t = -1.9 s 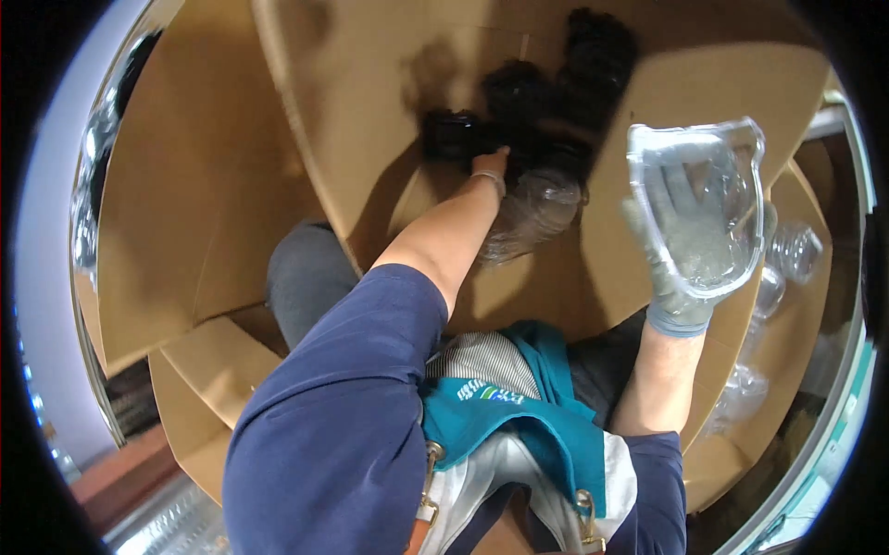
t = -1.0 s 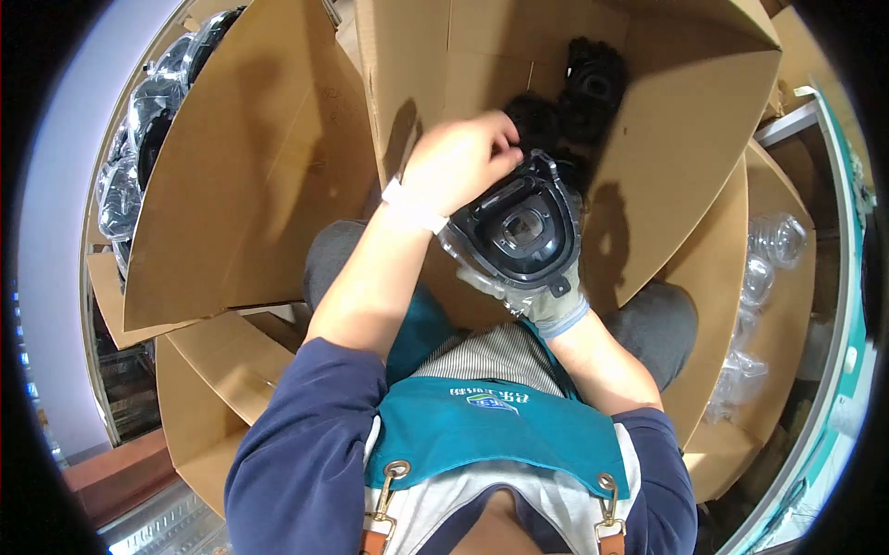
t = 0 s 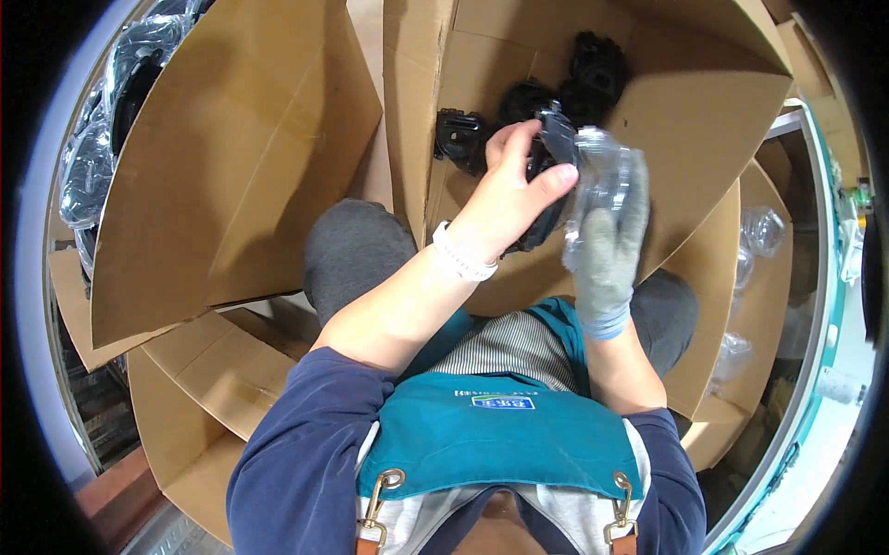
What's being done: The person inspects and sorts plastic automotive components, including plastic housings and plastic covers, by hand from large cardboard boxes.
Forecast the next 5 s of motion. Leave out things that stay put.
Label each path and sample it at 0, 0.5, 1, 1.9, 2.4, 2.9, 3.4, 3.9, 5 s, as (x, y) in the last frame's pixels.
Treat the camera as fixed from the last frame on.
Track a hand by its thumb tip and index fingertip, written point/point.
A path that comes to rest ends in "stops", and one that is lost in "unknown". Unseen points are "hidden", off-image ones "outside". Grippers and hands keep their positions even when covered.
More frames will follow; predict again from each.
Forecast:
clear plastic cover: (597, 194) (573, 186) (571, 196) (574, 191) (583, 177) (529, 184) (528, 184) (539, 206) (536, 246)
black plastic housing: (547, 180) (553, 190) (548, 198) (556, 202) (577, 183) (541, 162) (535, 165) (548, 185) (551, 231)
left hand: (567, 172)/(536, 128) (570, 168)/(574, 144) (550, 163)/(578, 155) (562, 173)/(556, 147) (551, 156)/(558, 152) (468, 111)/(516, 119) (448, 111)/(493, 124) (439, 140)/(491, 154) (472, 214)/(509, 167)
right hand: (603, 205)/(642, 164) (607, 198)/(601, 153) (603, 201)/(570, 176) (591, 193)/(591, 153) (619, 194)/(587, 167) (536, 246)/(562, 205) (650, 250)/(621, 187) (628, 224)/(607, 197) (555, 266)/(604, 230)

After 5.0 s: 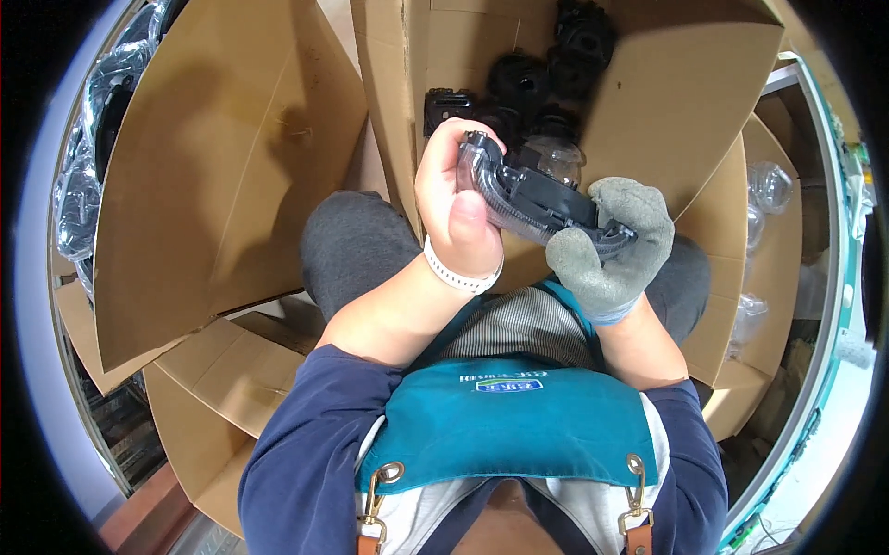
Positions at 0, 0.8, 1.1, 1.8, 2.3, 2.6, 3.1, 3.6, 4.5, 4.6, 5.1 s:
clear plastic cover: (531, 215) (281, 212) hidden hidden hidden hidden hidden hidden hidden hidden hidden
black plastic housing: (545, 197) (258, 172) hidden hidden hidden hidden hidden hidden hidden hidden hidden
clear plastic cover: hidden hidden (513, 192) (513, 192) (507, 187) (516, 171) (515, 178) (531, 191) (524, 206) (543, 194) (688, 201)
black plastic housing: (449, 108) (449, 108) (449, 108) (449, 108) (435, 112) (439, 110) (442, 128) (453, 155) (452, 165) (453, 165) (519, 138)
left hand: (453, 186)/(493, 136) (122, 241)/(204, 153) unknown
right hand: (554, 235)/(602, 192) (594, 180)/(593, 152) (545, 209)/(545, 203) (507, 172)/(547, 150) (491, 213)/(505, 184) (484, 188)/(518, 170) (483, 192)/(519, 171) (523, 191)/(560, 161) (496, 214)/(539, 188) (505, 209)/(555, 182) (684, 188)/(662, 147)

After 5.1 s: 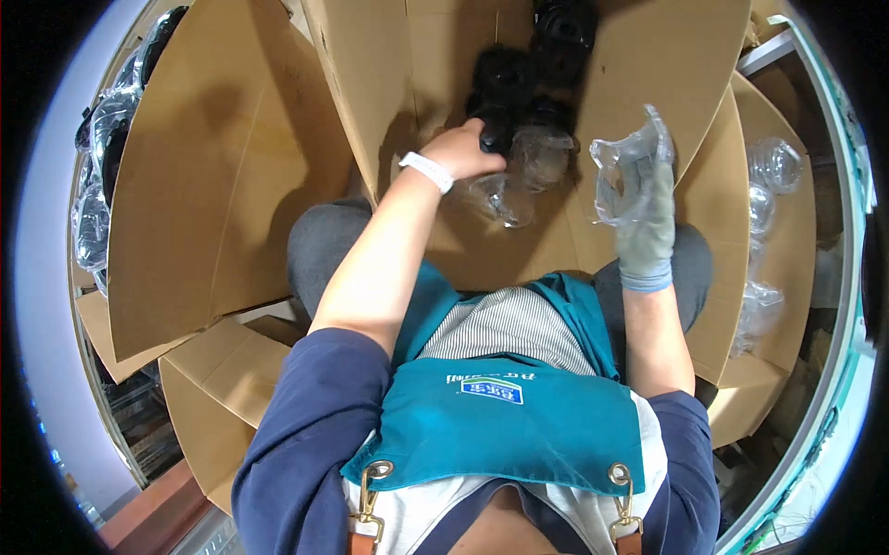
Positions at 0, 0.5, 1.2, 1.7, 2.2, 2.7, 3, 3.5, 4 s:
clear plastic cover: (632, 169) (445, 238) (581, 134) (494, 164) (453, 162) (491, 110) (412, 140) (357, 138) (450, 161)
black plastic housing: (495, 132) (509, 185) (487, 109) (505, 163) (506, 164) (569, 115) (481, 116) (490, 114) (509, 137)
left hand: (491, 163)/(471, 135) (508, 132)/(486, 79) (460, 113)/(492, 62) (517, 161)/(507, 79) (489, 138)/(510, 96) (478, 112)/(506, 109) (375, 87)/(433, 67) (384, 91)/(429, 70) (364, 98)/(428, 101)
right hand: (656, 161)/(634, 122) (541, 196)/(516, 157) (575, 157)/(644, 86) (506, 224)/(565, 109) (547, 146)/(531, 104) (532, 144)/(619, 103) (492, 200)/(543, 127) (543, 185)/(534, 140) (617, 164)/(559, 140)

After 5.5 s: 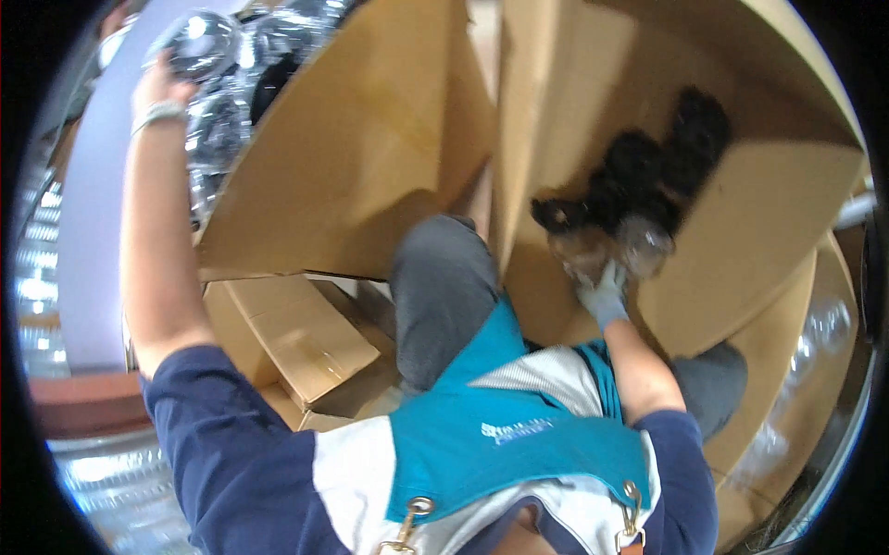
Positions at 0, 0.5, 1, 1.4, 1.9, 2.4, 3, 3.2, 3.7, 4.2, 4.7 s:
clear plastic cover: (199, 46) (236, 69) hidden hidden hidden hidden hidden hidden hidden hidden hidden
black plastic housing: (199, 49) (233, 72) hidden hidden hidden hidden hidden hidden hidden hidden hidden
clear plastic cover: (583, 253) (599, 264) (648, 229) (756, 225) (681, 210) (711, 258) (715, 247) (722, 250) (713, 252) (688, 229) (673, 220)
black plastic housing: (560, 214) (560, 214) (560, 214) (558, 221) (608, 202) (682, 239) (679, 241) (690, 245) (684, 235) (681, 198) (661, 188)
left hand: (179, 38)/(188, 38) (192, 62)/(177, 73) (611, 296)/(617, 285) (570, 235)/(560, 223) (612, 178)/(608, 160) (710, 284)/(693, 183) (704, 245)/(694, 192) (712, 248)/(707, 200) (713, 226)/(713, 211) (642, 154)/(679, 155) (633, 151)/(667, 163)
right hand: (584, 288)/(621, 263) (578, 292)/(611, 261) (662, 234)/(666, 218) (793, 251)/(777, 215) (671, 217)/(694, 194) (740, 261)/(709, 211) (712, 280)/(745, 222) (721, 280)/(749, 227) (743, 259)/(717, 214) (703, 287)/(750, 252) (719, 262)/(717, 244)

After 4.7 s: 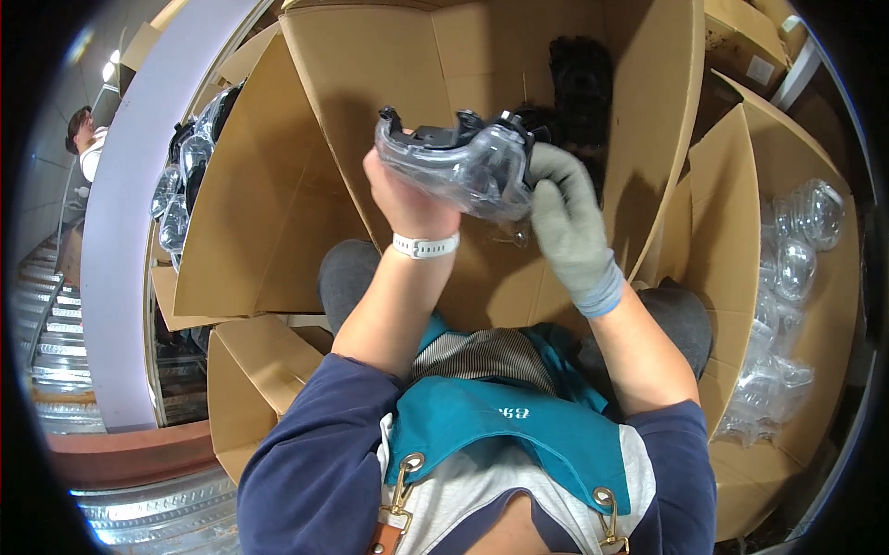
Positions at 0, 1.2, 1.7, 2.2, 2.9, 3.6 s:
clear plastic cover: (456, 171) (492, 232) (209, 192) (182, 82) hidden hidden
black plastic housing: (458, 147) (503, 212) (240, 167) (197, 77) hidden hidden
clear plastic cover: hidden hidden (503, 232) (529, 218) (555, 160) (602, 131)
left hand: (380, 138)/(413, 128) (401, 170)/(444, 175) (143, 212)/(174, 179) (155, 84)/(172, 63) (274, 76)/(261, 72) (499, 192)/(508, 200)
right hand: (535, 183)/(529, 167) (479, 265)/(517, 241) (531, 206)/(542, 167) (525, 222)/(536, 202) (546, 156)/(552, 144) (613, 134)/(612, 105)

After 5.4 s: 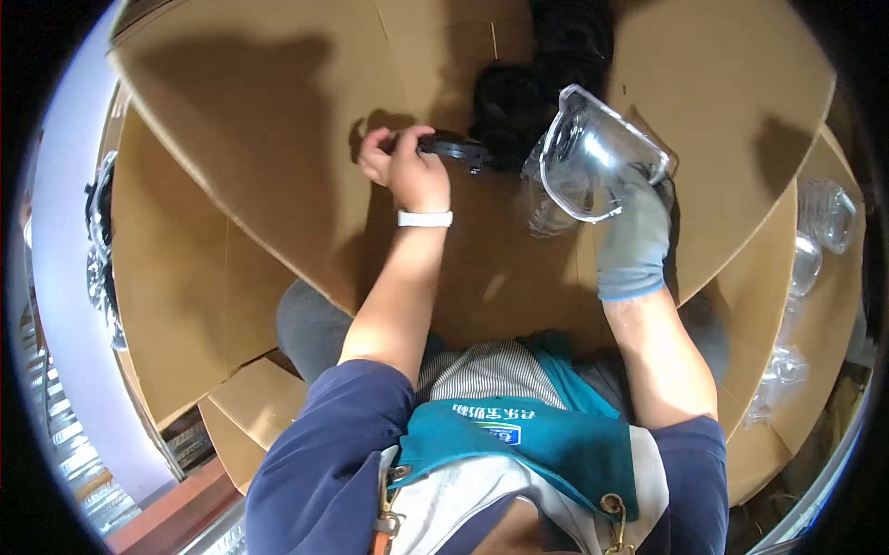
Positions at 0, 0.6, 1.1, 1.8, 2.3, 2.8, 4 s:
clear plastic cover: (600, 155) (527, 248) (470, 266) (440, 299) (434, 285) (493, 236) (415, 294)
black plastic housing: (442, 147) (494, 260) (447, 281) (422, 295) (430, 278) (500, 243) (421, 255)
left hand: (420, 150)/(426, 134) (476, 261)/(446, 179) (396, 231)/(483, 212) (399, 291)/(444, 201) (365, 262)/(446, 194) (435, 233)/(469, 224) (307, 229)/(343, 226)
right hand: (635, 165)/(628, 150) (534, 232)/(524, 210) (478, 283)/(504, 218) (423, 340)/(477, 233) (468, 272)/(469, 207) (455, 280)/(581, 192) (497, 302)/(491, 267)

